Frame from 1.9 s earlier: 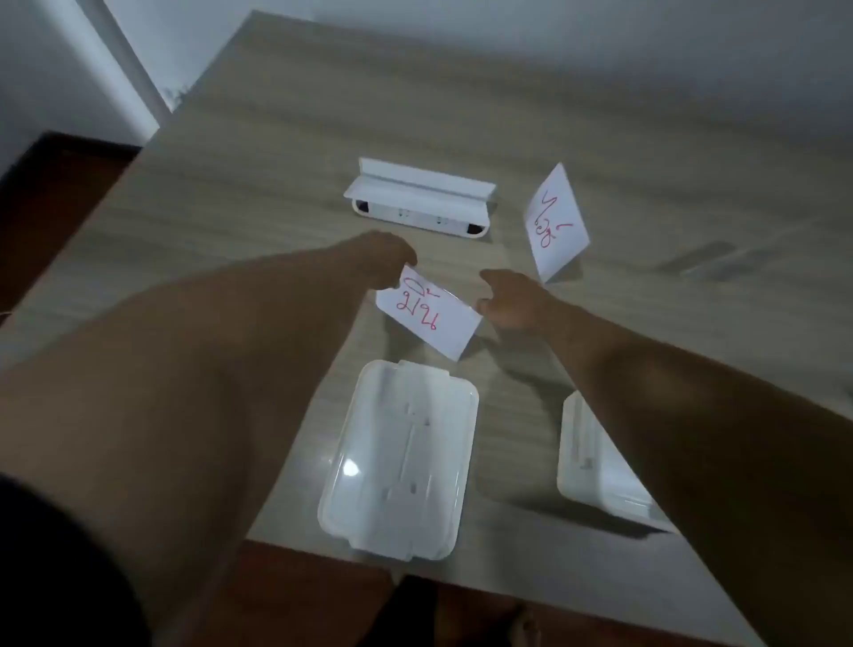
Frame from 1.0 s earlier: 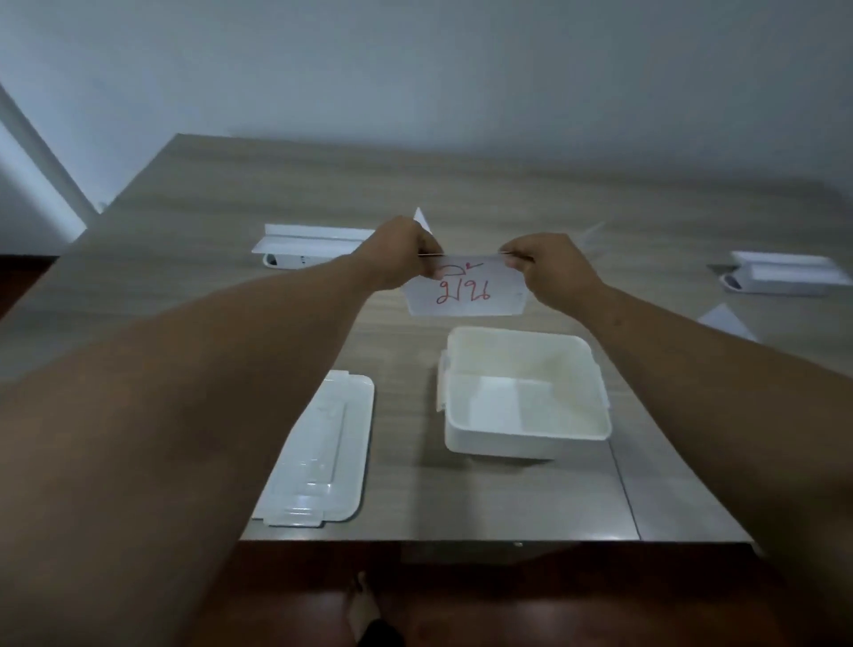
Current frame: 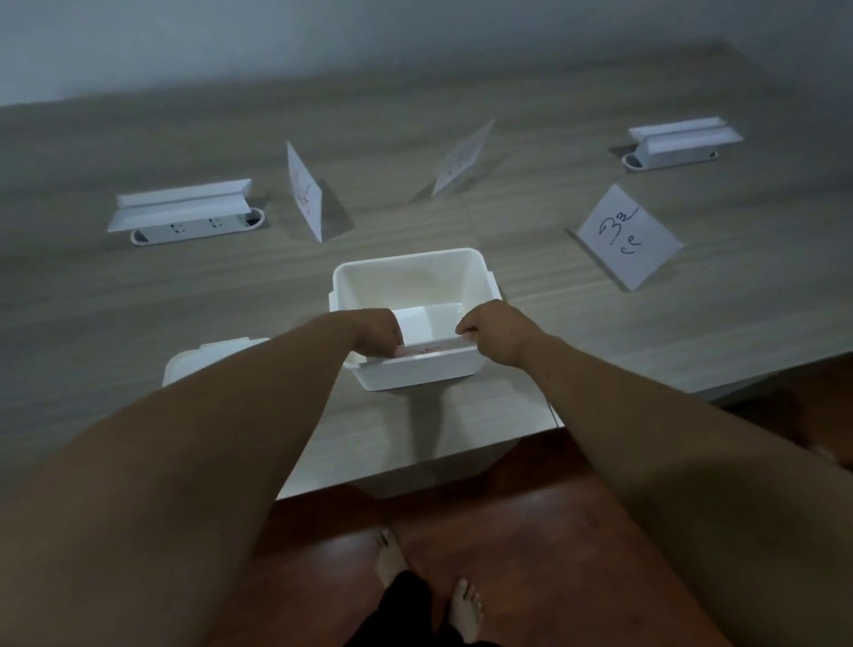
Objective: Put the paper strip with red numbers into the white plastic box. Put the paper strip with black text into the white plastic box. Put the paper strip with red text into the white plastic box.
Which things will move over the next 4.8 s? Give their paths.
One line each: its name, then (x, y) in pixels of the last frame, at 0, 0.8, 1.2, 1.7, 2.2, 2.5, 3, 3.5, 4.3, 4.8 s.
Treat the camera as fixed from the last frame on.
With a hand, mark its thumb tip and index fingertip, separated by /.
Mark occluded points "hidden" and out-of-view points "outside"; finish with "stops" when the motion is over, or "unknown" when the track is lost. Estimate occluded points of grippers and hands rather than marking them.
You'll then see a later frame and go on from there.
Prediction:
paper card with black text: (628, 237) (628, 237) (623, 239) (605, 227) (493, 215) (431, 265) (421, 338) (426, 353) hidden hidden
paper card with red text: (305, 192) (305, 192) (305, 192) (305, 192) (305, 192) (305, 192) (305, 192) (305, 192) (304, 189) (307, 173)
left hand: (390, 351)/(392, 357) (556, 210)/(547, 214) (618, 198)/(608, 198) (608, 182)/(602, 172) (469, 181)/(467, 178) (397, 238)/(395, 234) (393, 335)/(389, 334) (353, 240)/(337, 263) (256, 157)/(257, 140) (275, 147)/(280, 142)
right hand: (476, 334)/(466, 336) (662, 237)/(671, 226) (672, 234)/(683, 221) (654, 210)/(648, 206) (534, 187)/(532, 175) (464, 229)/(461, 222) (455, 321)/(449, 319) (439, 238)/(445, 248) (314, 186)/(322, 192) (325, 156)/(325, 161)

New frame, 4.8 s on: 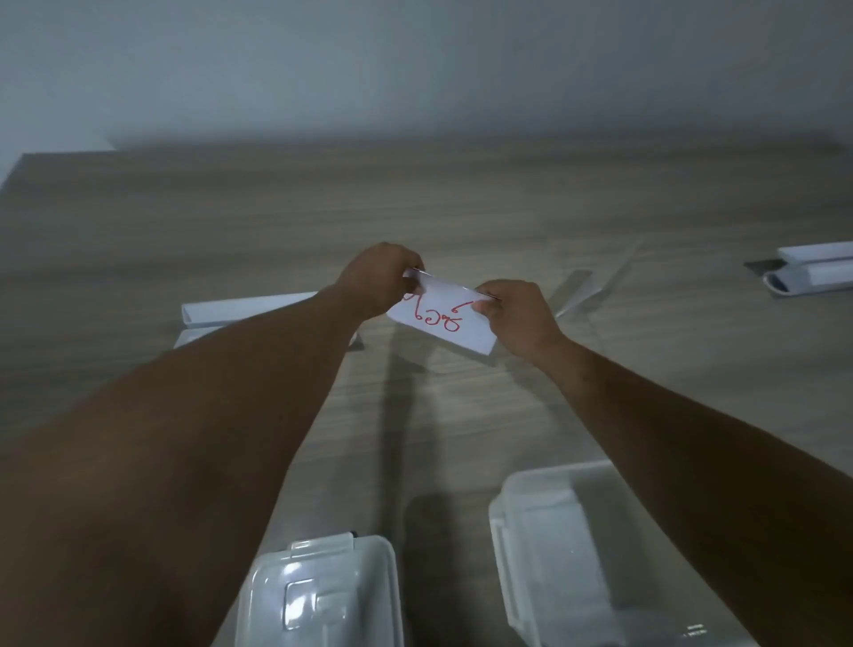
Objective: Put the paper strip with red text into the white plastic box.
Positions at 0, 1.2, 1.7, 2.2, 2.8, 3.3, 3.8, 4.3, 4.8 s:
paper card with red text: (444, 312) (648, 632) (639, 644) (639, 644) hidden hidden hidden hidden hidden
paper card with red text: (600, 280) (600, 280) (600, 280) (600, 280) (610, 272) (577, 240) (620, 305) (624, 427) (615, 549)
left hand: (415, 286)/(418, 275) (605, 643)/outside (623, 485)/(582, 514) (624, 321)/(591, 306) (543, 290)/(529, 276) (560, 241)/(535, 194) (631, 290)/(629, 250) (619, 418)/(607, 395) (606, 564)/(592, 547)
right hand: (480, 303)/(475, 305) (712, 627)/(696, 605) (761, 532)/(747, 535) (768, 366)/(752, 356) (604, 274)/(602, 286) (645, 255)/(635, 263) (729, 309)/(717, 291) (754, 419)/(734, 410) (731, 558)/(708, 538)

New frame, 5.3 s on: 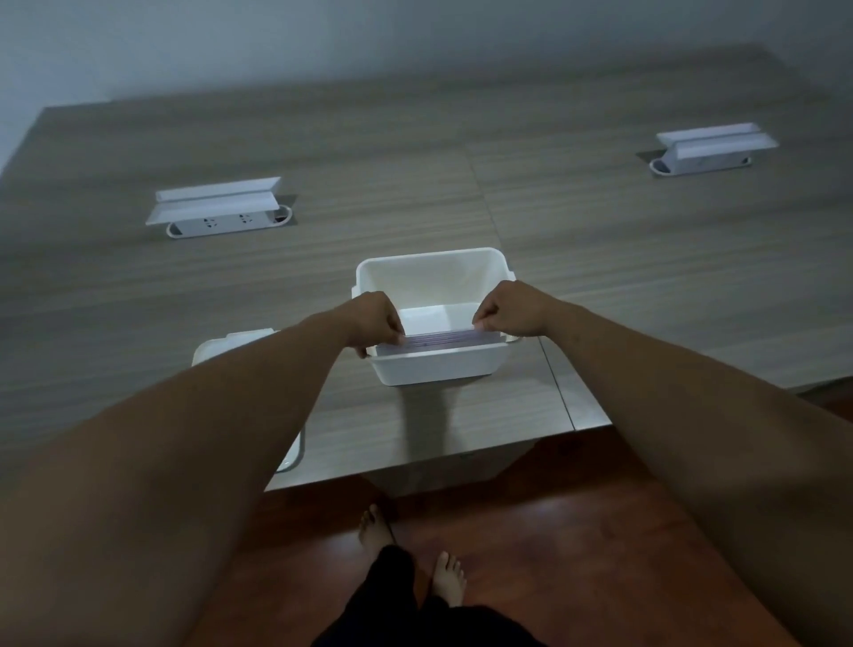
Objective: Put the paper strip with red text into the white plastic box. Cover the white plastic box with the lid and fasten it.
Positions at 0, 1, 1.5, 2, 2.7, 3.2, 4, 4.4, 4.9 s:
white plastic lid: (240, 354) (240, 354) (226, 395) (243, 258) (433, 160) (434, 230) (439, 301) stops
left hand: (400, 343)/(399, 341) (185, 376)/(184, 384) (173, 405)/(181, 396) (161, 286)/(184, 259) (346, 193)/(354, 183) (355, 229)/(352, 241) (364, 308)/(359, 320) (370, 311)/(361, 321) (377, 311)/(352, 290)
right hand: (481, 325)/(477, 326) (288, 355)/(296, 357) (290, 379)/(296, 379) (320, 263)/(314, 258) (514, 148)/(509, 175) (510, 220)/(511, 228) (503, 281)/(504, 299) stops

